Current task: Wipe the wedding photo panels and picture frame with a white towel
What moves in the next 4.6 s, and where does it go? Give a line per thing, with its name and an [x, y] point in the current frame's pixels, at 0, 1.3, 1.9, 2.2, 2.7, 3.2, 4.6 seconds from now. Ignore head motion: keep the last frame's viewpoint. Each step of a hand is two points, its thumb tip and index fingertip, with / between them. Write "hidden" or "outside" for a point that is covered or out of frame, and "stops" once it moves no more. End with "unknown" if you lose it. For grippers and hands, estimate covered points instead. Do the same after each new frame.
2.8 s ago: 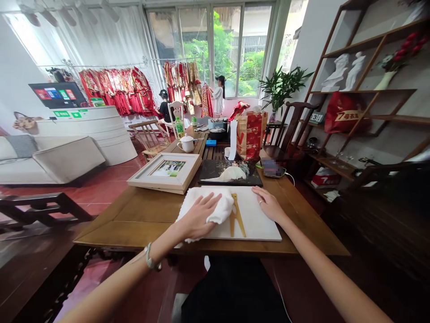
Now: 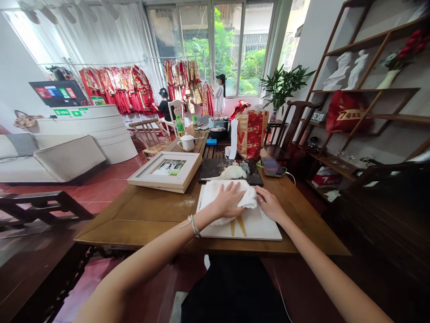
white towel: [230, 199] [253, 235] [236, 204] [238, 226] [214, 207] [213, 198] [202, 220]
left hand: [245, 209]/[246, 194] [282, 263]/[271, 221] [257, 223]/[256, 201] [260, 249]/[259, 218] [228, 222]/[231, 206] [227, 212]/[229, 192] [216, 235]/[222, 216]

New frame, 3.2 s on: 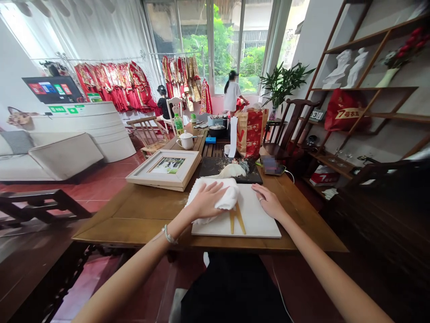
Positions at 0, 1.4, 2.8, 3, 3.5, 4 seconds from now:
white towel: [213, 196] [202, 218] [230, 192] [234, 192] [250, 232] [220, 203]
left hand: [226, 210]/[229, 190] [216, 233]/[221, 214] [247, 204]/[245, 186] [255, 204]/[251, 186] [276, 259]/[267, 218] [236, 221]/[241, 199]

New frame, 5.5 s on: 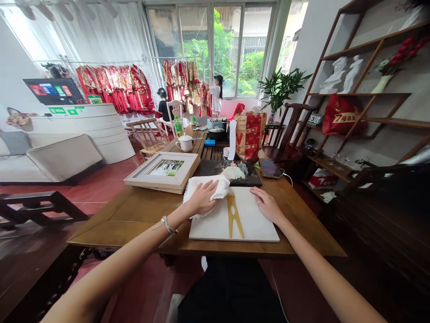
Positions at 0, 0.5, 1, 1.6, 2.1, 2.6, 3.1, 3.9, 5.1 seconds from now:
white towel: [206, 192] [204, 223] [217, 204] [219, 196] [218, 224] [215, 205] [220, 198] [215, 205] [237, 203]
left hand: [219, 199]/[223, 187] [219, 234]/[227, 214] [232, 218]/[234, 205] [233, 211]/[234, 192] [229, 240]/[237, 219] [228, 213]/[231, 201] [233, 209]/[233, 196] [229, 215]/[229, 200] [257, 216]/[253, 196]

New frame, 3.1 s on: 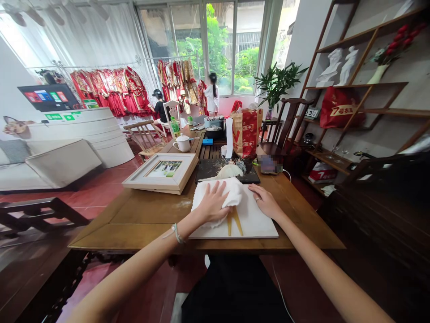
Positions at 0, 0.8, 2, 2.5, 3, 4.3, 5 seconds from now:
white towel: [218, 196] [213, 204] [235, 202] [232, 211] [253, 248] [209, 225] [218, 224]
left hand: [231, 208]/[231, 194] [227, 213]/[227, 199] [255, 214]/[251, 193] [255, 217]/[251, 197] [282, 273]/[270, 226] [225, 235]/[235, 214] [234, 241]/[242, 218]

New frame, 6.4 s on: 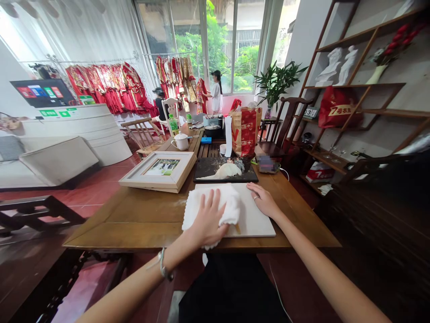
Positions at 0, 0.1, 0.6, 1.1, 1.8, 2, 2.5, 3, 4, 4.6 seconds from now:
white towel: [212, 208] [212, 224] [212, 191] [204, 218] [207, 220] [209, 205] [227, 196] [233, 208] [224, 195] [201, 210]
left hand: [227, 223]/[228, 204] [229, 245]/[235, 216] [227, 200]/[225, 188] [220, 229]/[221, 209] [225, 236]/[225, 209] [227, 216]/[225, 196] [252, 210]/[247, 192] [258, 216]/[250, 195] [242, 197]/[241, 187] [211, 216]/[213, 208]

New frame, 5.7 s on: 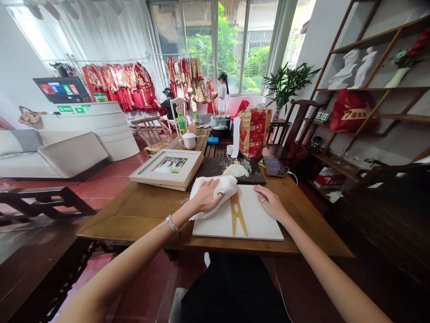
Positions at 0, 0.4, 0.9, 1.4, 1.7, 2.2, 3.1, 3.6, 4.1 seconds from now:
white towel: [213, 191] [223, 222] [220, 196] [228, 198] [235, 196] [244, 213] [236, 194] [240, 223] [225, 194]
left hand: [223, 193]/[222, 182] [235, 236]/[240, 221] [235, 210]/[235, 196] [243, 209]/[242, 194] [255, 211]/[253, 192] [270, 229]/[260, 200] [258, 205]/[252, 188] [262, 246]/[261, 214] [237, 203]/[237, 187]

